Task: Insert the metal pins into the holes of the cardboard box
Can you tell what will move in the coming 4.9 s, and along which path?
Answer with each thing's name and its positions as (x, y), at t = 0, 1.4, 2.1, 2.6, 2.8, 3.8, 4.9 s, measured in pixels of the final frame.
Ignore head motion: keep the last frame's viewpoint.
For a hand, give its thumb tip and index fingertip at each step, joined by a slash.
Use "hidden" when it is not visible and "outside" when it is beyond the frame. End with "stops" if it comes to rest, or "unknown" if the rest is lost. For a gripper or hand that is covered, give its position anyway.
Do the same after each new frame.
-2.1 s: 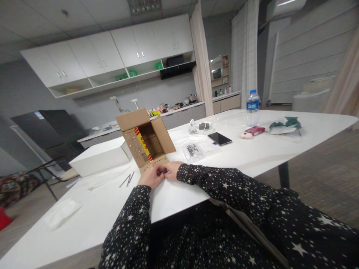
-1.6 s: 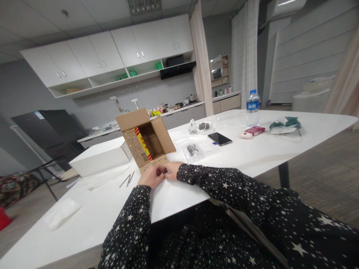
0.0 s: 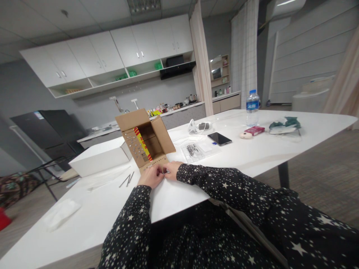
left hand: (161, 174)/(161, 174) (162, 175)/(163, 173) (162, 176)/(164, 173) (162, 176)/(164, 173) (163, 176)/(164, 173) (161, 173)/(163, 171) (157, 164)/(157, 162)

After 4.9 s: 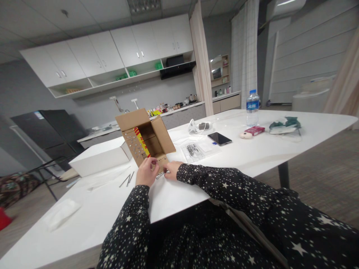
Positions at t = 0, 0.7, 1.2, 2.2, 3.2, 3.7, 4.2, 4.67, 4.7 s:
left hand: (157, 164)/(157, 162) (158, 167)/(158, 164) (160, 168)/(160, 167) (162, 166)/(160, 167) (161, 166)/(161, 168) (161, 167)/(161, 170) (157, 164)/(158, 164) stops

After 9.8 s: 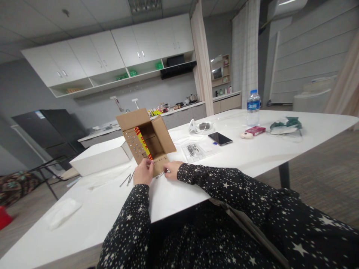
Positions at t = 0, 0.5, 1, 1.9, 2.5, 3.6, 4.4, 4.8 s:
left hand: (153, 162)/(152, 165) (154, 164)/(154, 164) (154, 165)/(154, 163) (161, 173)/(165, 173) (162, 174)/(164, 173) (161, 174)/(163, 174) stops

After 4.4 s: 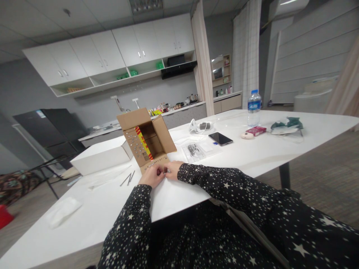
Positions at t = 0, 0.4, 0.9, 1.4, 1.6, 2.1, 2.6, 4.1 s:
left hand: (162, 174)/(163, 174) (162, 173)/(162, 175) (162, 173)/(161, 175) (162, 173)/(161, 175) (162, 174)/(162, 175) (163, 174)/(161, 175) (161, 170)/(160, 170) (161, 167)/(161, 166)

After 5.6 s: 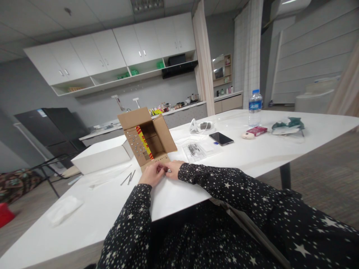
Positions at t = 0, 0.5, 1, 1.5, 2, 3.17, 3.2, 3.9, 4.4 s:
thin metal pin: (167, 171) (167, 171) (167, 171) (167, 171) (167, 171) (166, 170) (166, 170) (165, 172) (160, 177)

